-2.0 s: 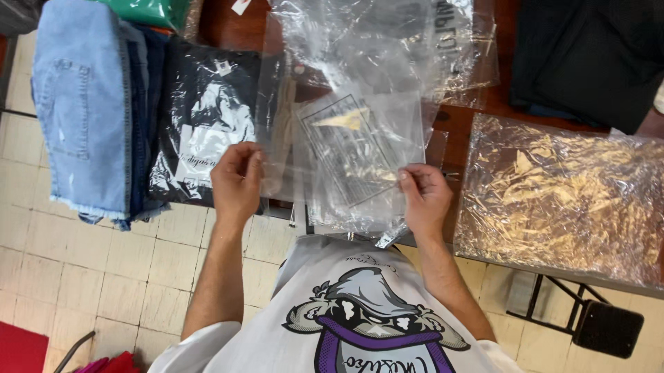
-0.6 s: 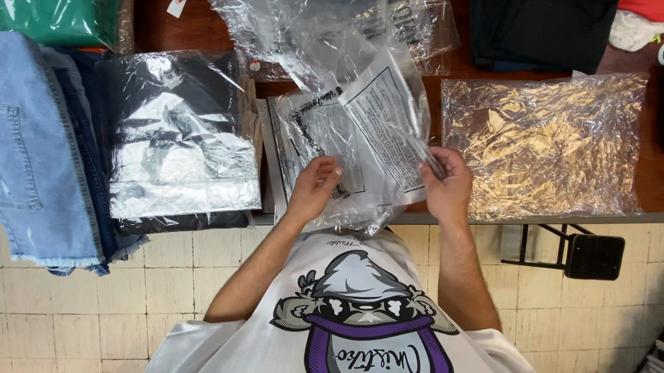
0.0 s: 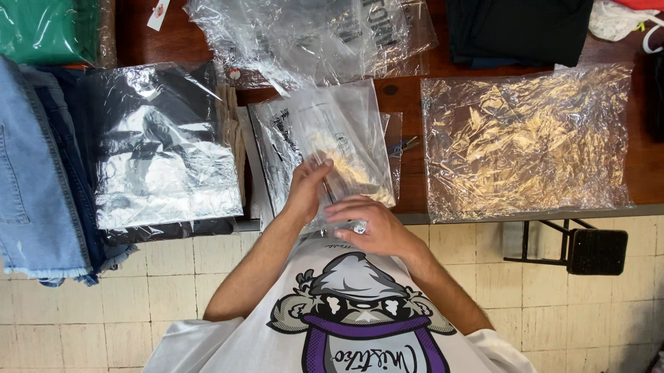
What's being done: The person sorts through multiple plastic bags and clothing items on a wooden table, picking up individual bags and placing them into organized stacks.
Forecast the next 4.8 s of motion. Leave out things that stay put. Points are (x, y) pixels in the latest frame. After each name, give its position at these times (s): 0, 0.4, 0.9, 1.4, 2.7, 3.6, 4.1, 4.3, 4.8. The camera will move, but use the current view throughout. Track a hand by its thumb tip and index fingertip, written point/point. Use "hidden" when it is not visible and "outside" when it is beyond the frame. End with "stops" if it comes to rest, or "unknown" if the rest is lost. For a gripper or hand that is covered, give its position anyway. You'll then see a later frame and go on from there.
frosted bag with warning label: (337, 145) (225, 84) (147, 22) (147, 22) (147, 22) (147, 22) hidden hidden hidden
clear Villa Imperial bag: (296, 150) (296, 150) (296, 150) (311, 158) (159, 172) stops
frosted bag with warning label: hidden (324, 154) (324, 154) (324, 154) (324, 154) (353, 145) (159, 64) (121, 32) (167, 30)
smooth clear plastic bag: hidden hidden hidden hidden hidden hidden (360, 153) (367, 151) (358, 127)
left hand: (329, 162)/(328, 161) (230, 99)/(230, 95) outside (317, 194)/(311, 158) (51, 165)/(25, 165) (350, 169)/(325, 156) (175, 71)/(159, 55) (78, 14)/(54, 20) (359, 168)/(356, 147)
right hand: (337, 230)/(325, 221) (357, 203)/(353, 191) (356, 199)/(354, 187) (368, 182)/(371, 172) (370, 183)/(390, 162) (348, 203)/(346, 200) (376, 184)/(405, 163) (388, 182)/(396, 172) (400, 175)/(402, 166)

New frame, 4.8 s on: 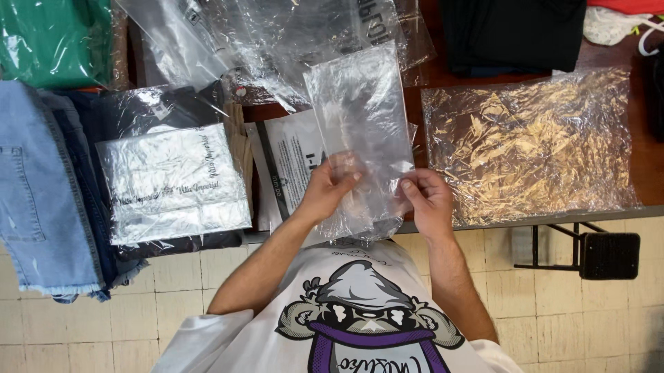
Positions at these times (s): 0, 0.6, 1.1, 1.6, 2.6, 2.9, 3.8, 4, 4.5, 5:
smooth clear plastic bag: (361, 140) (142, 125) (139, 161) stops
crinkled clear plastic bag: hidden (381, 172) (371, 165) (393, 153) (396, 148) (360, 160) (126, 186) stops
clear Bendito Pecado bag: hidden hidden hidden hidden hidden hidden (386, 156) (386, 156) (381, 164) (457, 158)
left hand: (364, 179)/(360, 159) (159, 165)/(158, 163) (131, 205)/(111, 209) (339, 180)/(320, 160) (331, 181)/(329, 170) (320, 174)/(323, 165) (108, 222)/(74, 227) (256, 206)/(251, 202) (330, 223)/(317, 189) (325, 203)/(312, 178)
right hand: (403, 185)/(405, 176) (394, 186)/(410, 177) (408, 180)/(410, 171) (436, 172)/(443, 169) (426, 178)/(446, 166) (415, 177)/(424, 160) (365, 198)/(382, 178) (368, 199)/(375, 188) (389, 195)/(413, 174) (518, 179)/(525, 161)

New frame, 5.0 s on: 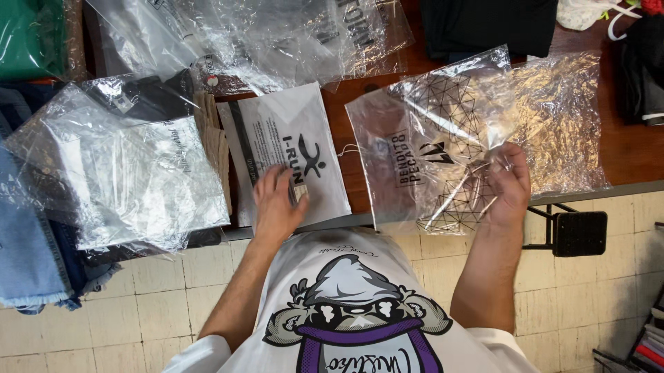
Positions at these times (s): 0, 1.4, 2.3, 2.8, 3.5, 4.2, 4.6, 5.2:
clear Bendito Pecado bag: (436, 145) (191, 163) (134, 169) stops
stack of clear Pamplona bags: (301, 41) (301, 41) (301, 41) (256, 4) outside outside (393, 9) (321, 137)
left hand: (306, 195)/(292, 170) (146, 181)/(150, 172) (179, 209)/(174, 194) (161, 228)/(169, 220) (167, 255)/(175, 245) (183, 258)/(191, 248) (230, 243)/(237, 237) (280, 229)/(273, 226)
right hand: (494, 165)/(501, 147) (282, 256)/(258, 229) (320, 14)/(324, 21) (305, 3)/(303, 9) outside outside outside (369, 109)/(374, 100)

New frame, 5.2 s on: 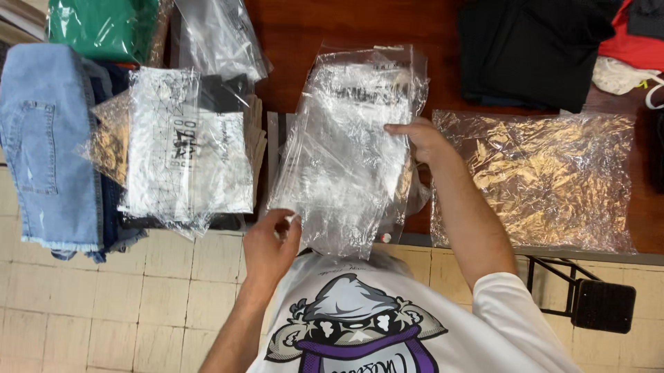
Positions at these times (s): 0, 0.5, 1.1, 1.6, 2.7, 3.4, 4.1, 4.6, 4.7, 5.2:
large clear plastic bag: hidden (358, 160) (405, 148) (463, 188) (418, 170) (449, 176) (546, 208) (549, 184) (548, 186) (600, 184)
plain clear plastic bag: hidden hidden hidden hidden hidden hidden (420, 177) (396, 176) (386, 159) (419, 153)
left hand: (298, 220)/(292, 217) (305, 183)/(303, 181) (336, 194)/(336, 178) (396, 175)/(399, 169) (415, 195)/(416, 191) (389, 173)/(370, 149) (450, 237)/(461, 232) (385, 161)/(386, 163) (370, 154)/(372, 150) (407, 181)/(414, 178)
right hand: (401, 131)/(407, 125) (416, 165)/(438, 137) (449, 190)/(448, 183) (516, 235)/(517, 225) (502, 208)/(484, 185) (492, 189)/(502, 178) (558, 199)/(560, 184) (591, 171)/(594, 166) (590, 168)/(599, 161) (591, 156)/(645, 130)

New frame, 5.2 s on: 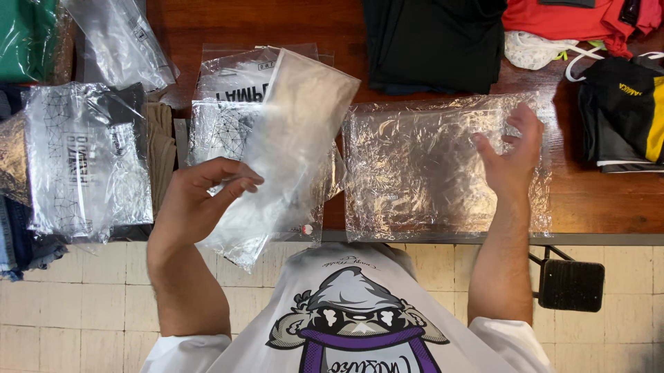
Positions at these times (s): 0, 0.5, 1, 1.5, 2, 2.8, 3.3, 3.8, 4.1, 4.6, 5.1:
plain clear plastic bag: (285, 150) (360, 163) (422, 167) (437, 164) stops
clear Bendito Pecado bag: (228, 166) (228, 166) (228, 166) (228, 184) (234, 202) (283, 197) (284, 186) (271, 176) (113, 165) (61, 165) (47, 165)
left hand: (250, 182)/(257, 178) (280, 175)/(282, 154) (333, 126)/(329, 114) (288, 204)/(270, 188) (215, 204)/(211, 196) (258, 219)/(249, 220) (257, 193)/(253, 191) (268, 195)/(263, 188) (78, 190)/(78, 174) (81, 156)/(57, 138) (172, 179)/(159, 162)
right hand: (479, 136)/(521, 104) (435, 147)/(431, 142) (495, 166)/(496, 164) (476, 145)/(481, 141) (331, 171)/(321, 148) (321, 173)/(322, 180) (317, 162)/(322, 155) (290, 174)/(307, 150) (279, 169)/(284, 154) (269, 198)/(280, 172) (298, 178)/(297, 170)

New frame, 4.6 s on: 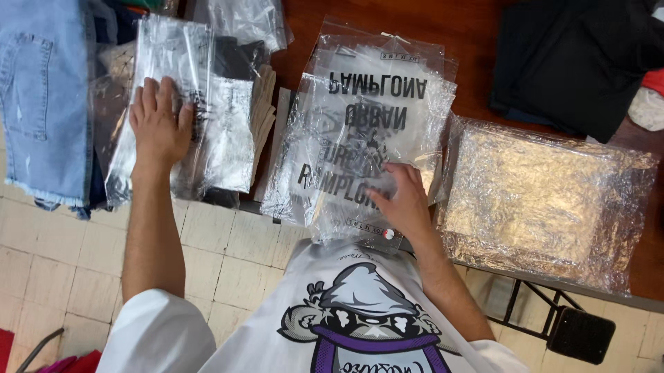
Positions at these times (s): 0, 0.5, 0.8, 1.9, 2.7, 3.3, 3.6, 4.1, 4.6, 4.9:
thin transparent plastic bag: (348, 155) (350, 158) (352, 166) (133, 94) stops
Pamplona bag with lion print: hidden hidden hidden (364, 161) (357, 177) (351, 176) (351, 184) (363, 157) (355, 154) (366, 148)
left hand: (190, 104)/(166, 79) (294, 155)/(289, 135) (325, 159)/(331, 152) (277, 155)/(240, 128) (296, 162)/(303, 167) (291, 161)/(299, 163) (285, 153)/(293, 154) (312, 162)/(309, 152) (296, 155)/(296, 157) (313, 162)/(297, 149)
right hand: (368, 194)/(384, 169) (395, 178)/(395, 170) (382, 198)/(383, 183) (413, 199)/(413, 192) (415, 210)/(413, 201) (419, 203)/(421, 166) (417, 197)/(425, 195) (436, 143)/(436, 144) (413, 147)/(410, 152) (419, 146)/(426, 146)

